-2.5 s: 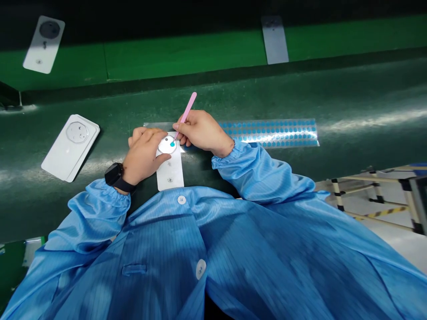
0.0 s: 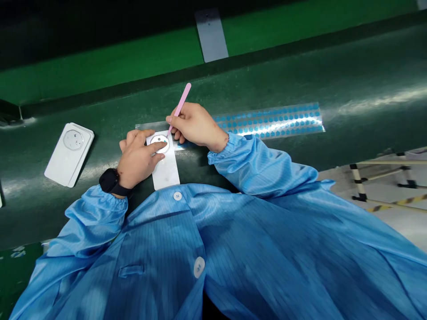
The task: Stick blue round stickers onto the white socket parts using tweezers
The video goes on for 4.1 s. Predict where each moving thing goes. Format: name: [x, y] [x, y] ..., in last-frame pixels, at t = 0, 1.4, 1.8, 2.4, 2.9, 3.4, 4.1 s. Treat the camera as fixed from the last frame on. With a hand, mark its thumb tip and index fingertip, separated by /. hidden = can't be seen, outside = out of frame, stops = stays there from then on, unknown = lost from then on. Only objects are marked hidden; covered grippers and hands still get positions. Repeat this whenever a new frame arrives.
pink tweezers: [179, 107] [170, 151] [169, 140] [162, 84] [152, 7] [196, 111] [192, 118]
white socket panel: [164, 161] [161, 162] [162, 162] [62, 45] stops
white socket panel: [211, 35] [211, 35] [211, 35] [168, 46] [142, 53] [156, 151] [164, 161]
left hand: [159, 153]/[165, 147] [167, 154]/[159, 142] [159, 152]/[156, 141] [101, 126]/[86, 126] [113, 111]/[93, 105] [151, 141]/[142, 119] [161, 152]/[162, 136]
right hand: [163, 117]/[167, 123] [170, 151]/[170, 149] [170, 152]/[165, 139] unknown

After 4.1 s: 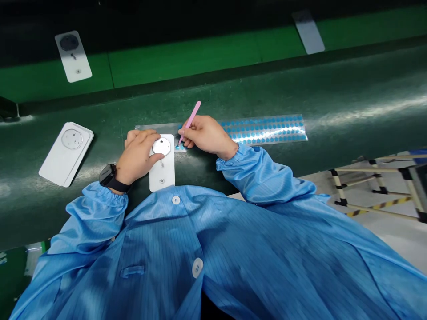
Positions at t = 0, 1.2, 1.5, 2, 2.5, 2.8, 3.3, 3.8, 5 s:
pink tweezers: [189, 122] [178, 119] [178, 119] [177, 120] [176, 119] [175, 120] [182, 136] [169, 160] [168, 73]
white socket panel: [161, 163] [162, 163] [162, 164] [162, 164] [163, 163] [164, 163] [164, 164] [162, 164] [144, 116]
blue round sticker: [177, 147] [167, 147] [167, 147] [166, 148] [166, 147] [166, 147] hidden hidden hidden
left hand: [159, 154]/[161, 139] [162, 156]/[162, 141] [161, 155]/[162, 141] [161, 155]/[162, 143] [160, 155]/[165, 152] [160, 154]/[165, 152] [160, 153]/[164, 150] [160, 155]/[159, 146] [125, 138]/[113, 122]
right hand: [175, 133]/[180, 135] [166, 129]/[170, 134] [164, 130]/[170, 134] [165, 130]/[169, 136] [164, 130]/[167, 134] [163, 131]/[167, 134] [178, 139]/[170, 140] [172, 154]/[167, 152] [159, 97]/[160, 80]

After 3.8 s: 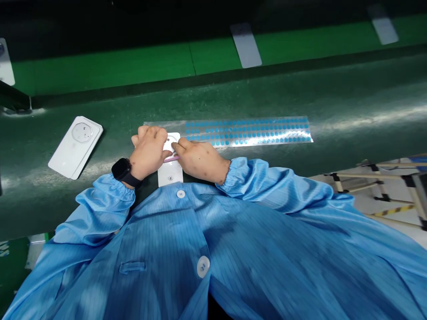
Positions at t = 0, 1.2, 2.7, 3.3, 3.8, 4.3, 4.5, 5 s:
pink tweezers: [175, 158] [179, 72] [203, 100] [204, 98] [190, 121] stops
white socket panel: [170, 160] [154, 112] [135, 43] stops
blue round sticker: hidden hidden hidden [186, 125] [174, 146] stops
left hand: [166, 152]/[165, 143] [134, 134]/[123, 118] [152, 159]/[151, 155] [174, 233]/[193, 237] [170, 163]/[168, 144] stops
right hand: [178, 152]/[173, 150] [168, 95]/[171, 78] [190, 107]/[193, 108] [191, 101]/[196, 107] [176, 126]/[180, 132] stops

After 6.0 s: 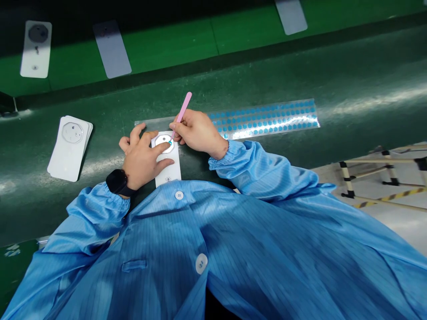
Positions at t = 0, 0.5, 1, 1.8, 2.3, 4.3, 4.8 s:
pink tweezers: [181, 115] [182, 114] [181, 145] [174, 149] [171, 148] [197, 101] [193, 100]
white socket panel: [166, 159] [167, 159] [168, 159] [166, 159] [164, 161] [98, 26] [98, 26]
white socket panel: hidden hidden hidden hidden hidden [74, 66] [164, 153]
left hand: [168, 159]/[167, 149] [166, 160]/[168, 148] [168, 160]/[165, 144] [172, 160]/[162, 138] [170, 160]/[160, 138] [81, 98]/[81, 94] [154, 165]/[152, 157]
right hand: [168, 125]/[170, 129] [168, 124]/[170, 127] [181, 144]/[172, 142] [173, 151]/[172, 148] [171, 150]/[170, 146] [182, 110]/[186, 113] [179, 109]/[185, 113]

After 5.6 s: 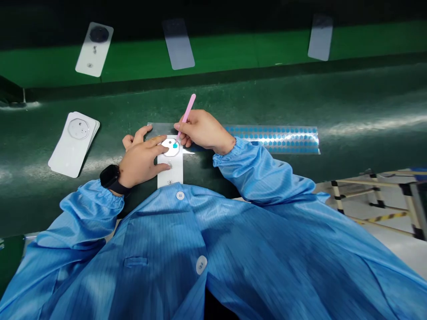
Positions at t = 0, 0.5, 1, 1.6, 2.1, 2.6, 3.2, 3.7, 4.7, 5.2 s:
pink tweezers: [186, 116] [188, 117] [187, 118] [187, 117] [187, 117] [186, 117] [185, 117] [185, 117] [179, 155] [177, 153]
right hand: [173, 127]/[178, 133] [170, 127]/[179, 132] [169, 128]/[178, 132] [170, 128]/[177, 132] [172, 127]/[176, 133] [172, 128]/[176, 133] [170, 128]/[175, 133] [170, 128]/[173, 134] [181, 151]/[176, 149] [180, 156]/[174, 149]

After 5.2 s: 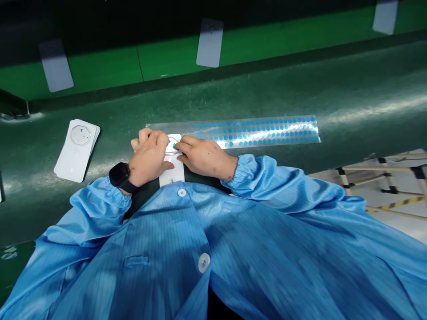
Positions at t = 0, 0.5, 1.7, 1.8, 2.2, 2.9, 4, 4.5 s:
pink tweezers: [177, 153] [175, 146] [237, 83] [218, 102] [201, 111] [184, 111] [179, 114] [178, 115]
white socket panel: [171, 160] [170, 161] [96, 27] stops
right hand: [180, 155]/[173, 149] [179, 155]/[172, 145] [216, 85]/[217, 97] [200, 103]/[205, 113] [190, 123]/[194, 125] [171, 123]/[178, 129] [168, 125]/[172, 131] [167, 127]/[172, 131]

